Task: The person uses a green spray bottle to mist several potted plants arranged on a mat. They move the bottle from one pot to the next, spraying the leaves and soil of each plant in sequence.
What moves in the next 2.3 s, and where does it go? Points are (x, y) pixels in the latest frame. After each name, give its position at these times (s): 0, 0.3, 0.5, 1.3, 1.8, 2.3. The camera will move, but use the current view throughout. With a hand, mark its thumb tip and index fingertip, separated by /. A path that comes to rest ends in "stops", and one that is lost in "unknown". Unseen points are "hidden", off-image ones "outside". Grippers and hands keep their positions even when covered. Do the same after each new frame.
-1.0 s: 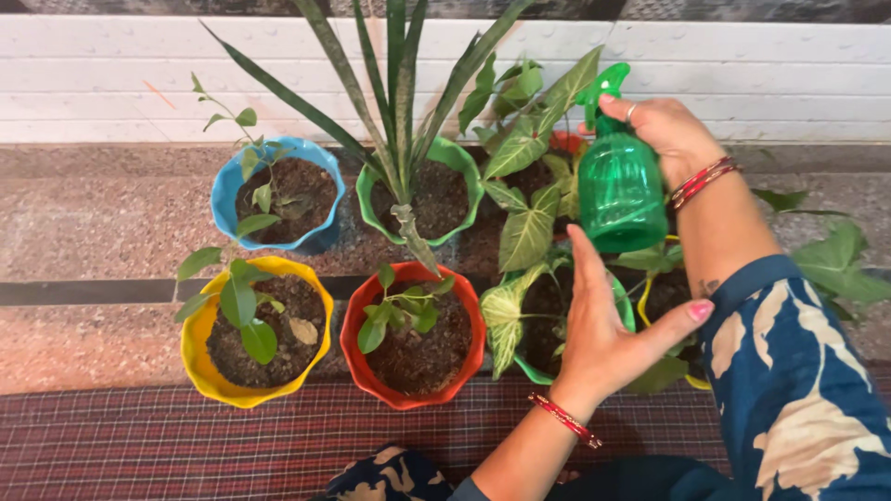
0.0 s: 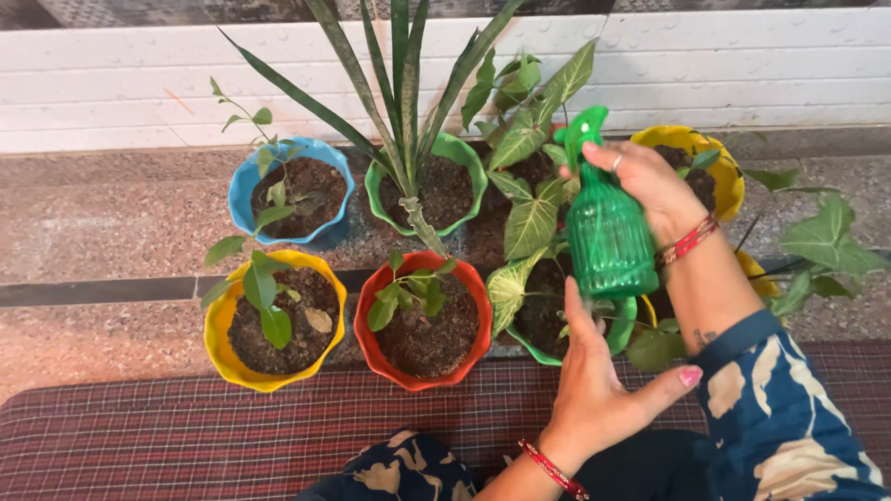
green spray bottle: (607, 225) (643, 285) (685, 319) (585, 430) (607, 435) (582, 454)
left hand: (691, 381)/(562, 285) (727, 462)/(594, 341) (729, 490)/(628, 358) outside/(559, 451) (572, 500)/(560, 433) outside/(543, 466)
right hand: (586, 149)/(572, 154) (629, 207)/(619, 199) (698, 242)/(691, 233) (577, 357)/(596, 325) (650, 377)/(669, 363) (602, 383)/(610, 368)

